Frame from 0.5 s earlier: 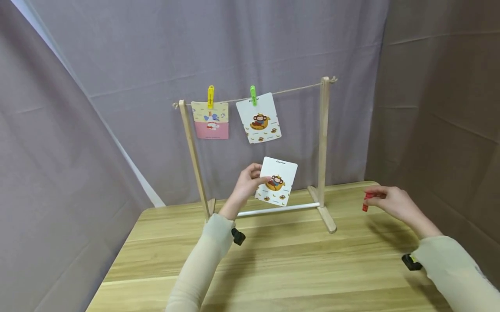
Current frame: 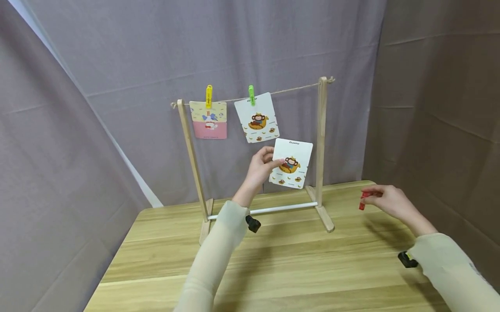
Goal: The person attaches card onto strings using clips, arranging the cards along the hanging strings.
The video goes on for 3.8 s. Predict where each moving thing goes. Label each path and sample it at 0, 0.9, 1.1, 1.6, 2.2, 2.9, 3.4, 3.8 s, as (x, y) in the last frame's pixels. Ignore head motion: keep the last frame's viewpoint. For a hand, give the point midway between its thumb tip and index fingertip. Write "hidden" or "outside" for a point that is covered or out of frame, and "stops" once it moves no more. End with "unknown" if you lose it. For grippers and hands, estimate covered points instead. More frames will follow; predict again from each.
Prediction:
white card with monkey picture: (291, 164) (304, 129) (305, 128) (301, 124) stops
red clothespin: (363, 201) (362, 200) (362, 200) (366, 192) (366, 168) (363, 121) (356, 98) (361, 61)
left hand: (290, 156) (301, 123) (302, 122) (300, 119) (298, 117) stops
right hand: (367, 194) (366, 193) (367, 193) (370, 185) (370, 163) (369, 119) (364, 94) (369, 62)

